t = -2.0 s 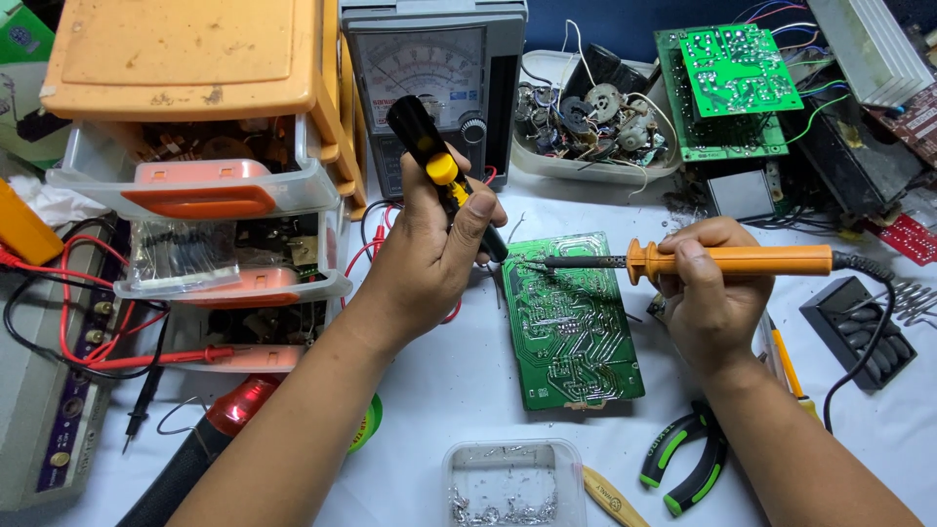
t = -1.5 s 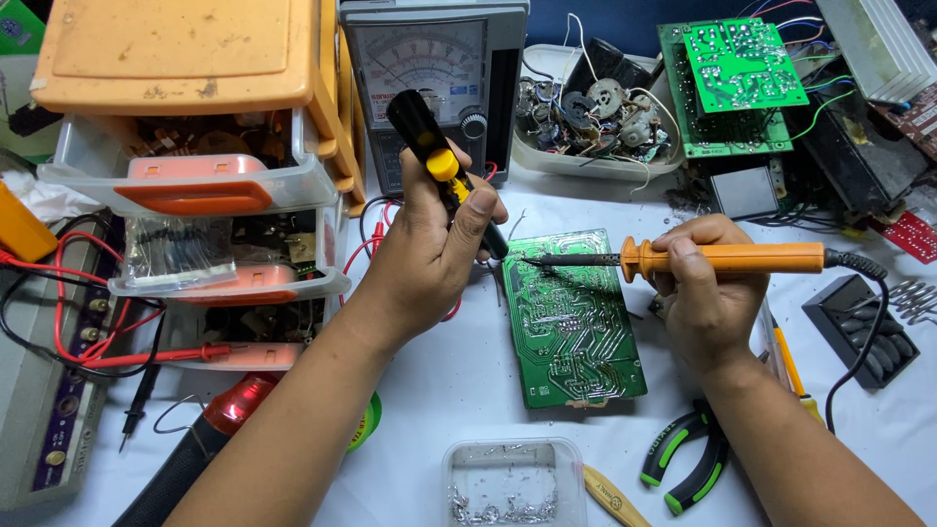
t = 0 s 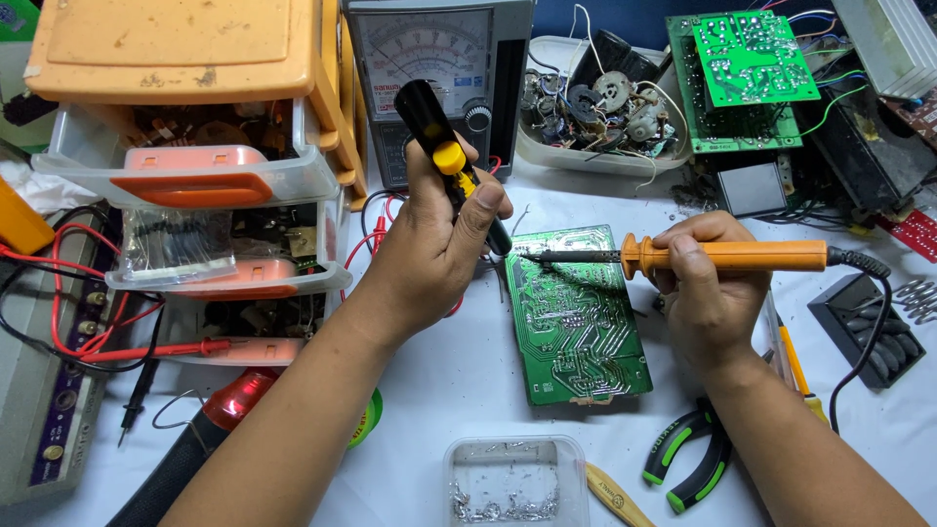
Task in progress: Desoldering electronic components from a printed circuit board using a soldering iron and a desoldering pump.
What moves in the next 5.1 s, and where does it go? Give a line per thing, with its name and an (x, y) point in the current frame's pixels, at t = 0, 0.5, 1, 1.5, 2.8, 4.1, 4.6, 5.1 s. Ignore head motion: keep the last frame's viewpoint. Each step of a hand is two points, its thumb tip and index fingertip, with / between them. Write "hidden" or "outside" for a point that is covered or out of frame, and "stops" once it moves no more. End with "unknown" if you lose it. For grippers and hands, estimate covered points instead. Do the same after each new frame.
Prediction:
left hand: (488, 190)/(476, 163) (488, 190)/(476, 163) (488, 188)/(476, 161) (489, 187)/(476, 162) (476, 186)/(465, 156) (483, 188)/(457, 136) (487, 187)/(465, 156) (497, 199)/(475, 157)
right hand: (679, 240)/(665, 249) (680, 241)/(664, 248) (682, 239)/(667, 248) (674, 239)/(661, 250) (700, 234)/(679, 241) (685, 246)/(669, 253) stops

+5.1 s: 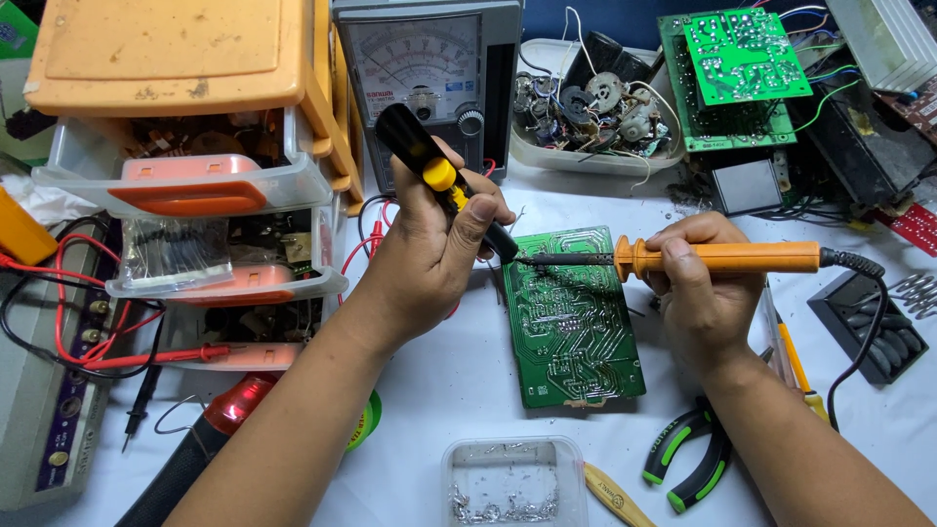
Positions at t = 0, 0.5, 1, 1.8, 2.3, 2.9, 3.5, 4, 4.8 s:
orange soldering iron: (712, 258) (745, 253) (781, 244) (766, 255) (748, 259) (734, 263) (730, 263) (726, 262) (754, 258)
black and yellow desoldering pump: (445, 183) (401, 168) (429, 215) (488, 482) (473, 126) (459, 159) (470, 164) (472, 164) (439, 253)
left hand: (486, 202)/(465, 161) (436, 174)/(417, 122) (321, 152)/(432, 244) (482, 476)/(515, 464) (515, 142)/(500, 93) (486, 176)/(488, 145) (498, 183)/(499, 157) (500, 184)/(501, 159) (476, 278)/(477, 249)
right hand: (672, 242)/(658, 248) (704, 235)/(685, 240) (740, 229)/(720, 232) (731, 233)/(705, 244) (712, 242)/(690, 254) (704, 243)/(685, 255) (694, 247)/(675, 256) (695, 248)/(673, 258) (711, 241)/(692, 251)

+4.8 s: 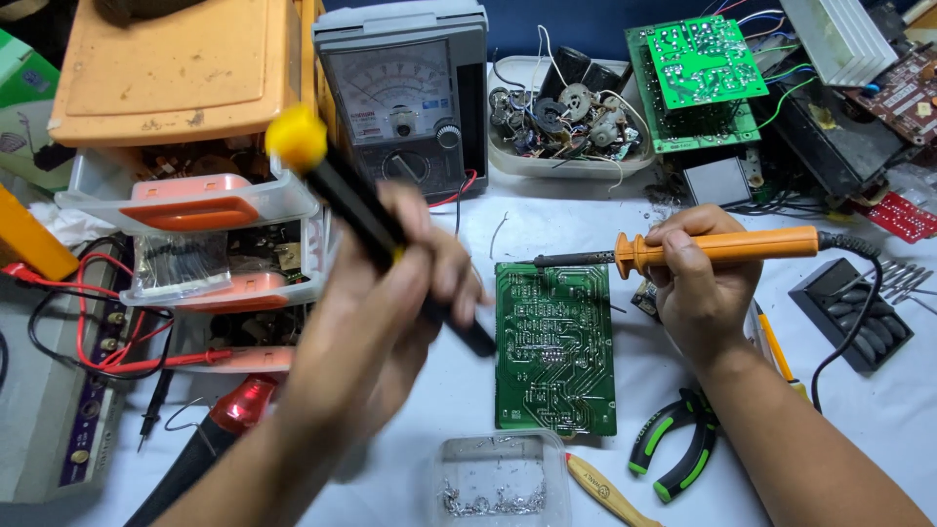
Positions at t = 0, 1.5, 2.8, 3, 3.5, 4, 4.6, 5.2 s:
orange soldering iron: (713, 249) (714, 253) (754, 243) (760, 244) (756, 244) (750, 244) (718, 243) (697, 247)
black and yellow desoldering pump: (387, 246) (414, 501) (456, 298) (462, 306) (441, 272) (393, 135) (436, 143) (434, 171)
green printed circuit board: (555, 347) (555, 347) (555, 349) (552, 346) (531, 303) stops
left hand: (416, 265)/(423, 243) outside/(426, 525) (488, 318)/(467, 273) (505, 321)/(489, 291) (479, 276)/(465, 250) (415, 129)/(417, 117) (453, 167)/(456, 127) (470, 186)/(466, 161)
right hand: (672, 235)/(657, 246) (676, 237)/(660, 252) (723, 218)/(698, 226) (729, 222)/(705, 228) (730, 222)/(704, 226) (719, 222)/(697, 229) (689, 223)/(666, 230) (669, 228)/(647, 233)

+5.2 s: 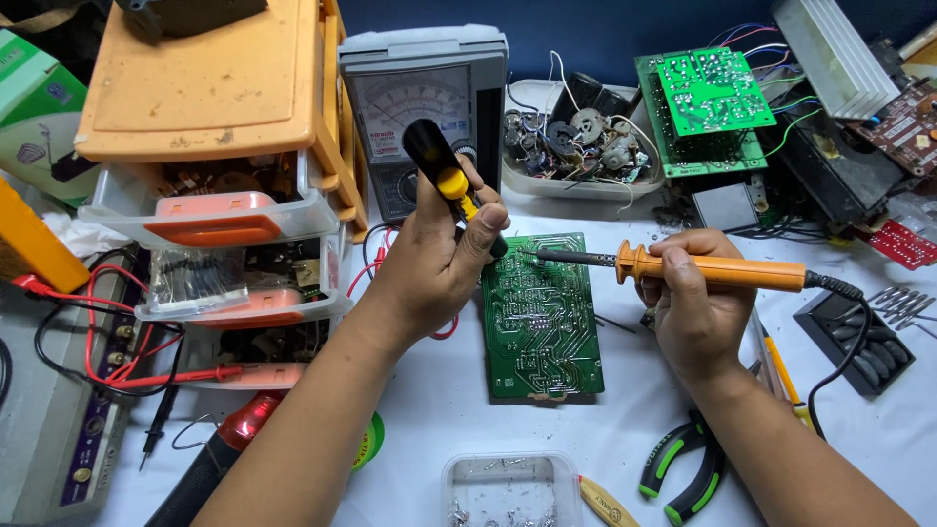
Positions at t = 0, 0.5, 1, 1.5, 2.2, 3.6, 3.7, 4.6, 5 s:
orange soldering iron: (707, 269) (696, 274) (690, 275) (688, 275) (688, 274) (726, 263) (728, 264) stops
black and yellow desoldering pump: (455, 190) (455, 192) (455, 193) (455, 192) (453, 191) (415, 184) (427, 270) outside (408, 523)
left hand: (492, 206)/(486, 182) (488, 207)/(482, 185) (490, 207)/(484, 185) (487, 206)/(484, 184) (486, 206)/(484, 183) (454, 192)/(458, 170) (333, 267)/(452, 291) outside/(454, 521) outside
right hand: (680, 250)/(658, 254) (666, 256)/(646, 260) (663, 256)/(642, 260) (660, 257)/(642, 261) (660, 255)/(641, 262) (696, 242)/(678, 247) stops

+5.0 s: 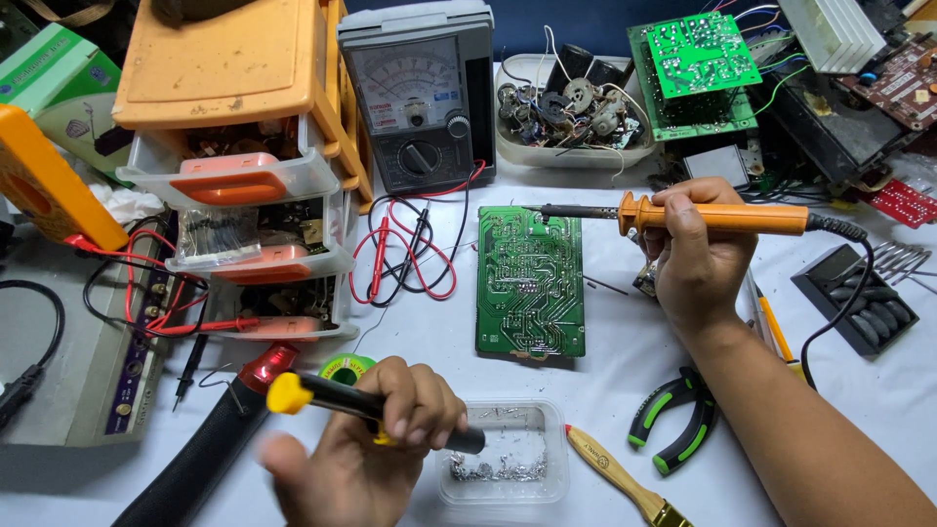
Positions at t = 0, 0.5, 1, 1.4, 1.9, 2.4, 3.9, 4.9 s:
black and yellow desoldering pump: (384, 416) (357, 418) (355, 394) (384, 161) (423, 130) (433, 150) (444, 157) (446, 156)
left hand: (269, 454)/(391, 432) (330, 428)/(361, 439) (377, 412)/(377, 389) (421, 178)/(423, 131) (446, 140)/(448, 100) (463, 166)/(465, 144) (475, 175)/(473, 149) (477, 175)/(474, 149)
right hand: (677, 197)/(661, 206) (676, 197)/(660, 205) (675, 197)/(661, 206) (670, 198)/(656, 206) (664, 207)/(647, 216) (670, 206)/(654, 215) (659, 209)/(650, 218) (658, 208)/(648, 216)

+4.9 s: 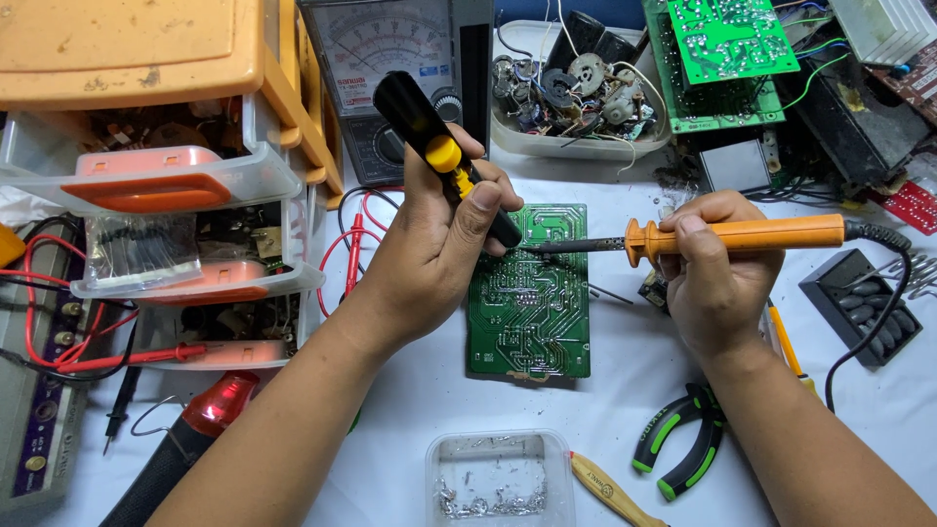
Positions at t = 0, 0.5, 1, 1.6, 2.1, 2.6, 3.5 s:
orange soldering iron: (729, 237) (730, 237) (759, 228) (761, 230) (761, 236) stops
black and yellow desoldering pump: (449, 162) (457, 166) (407, 148) (385, 273) outside outside outside
left hand: (490, 190)/(483, 153) (497, 191)/(490, 163) (439, 157)/(431, 111) unknown
right hand: (689, 221)/(673, 228) (688, 220)/(675, 229) (719, 212)/(699, 221) (719, 214)/(699, 223) (724, 217)/(701, 231) stops

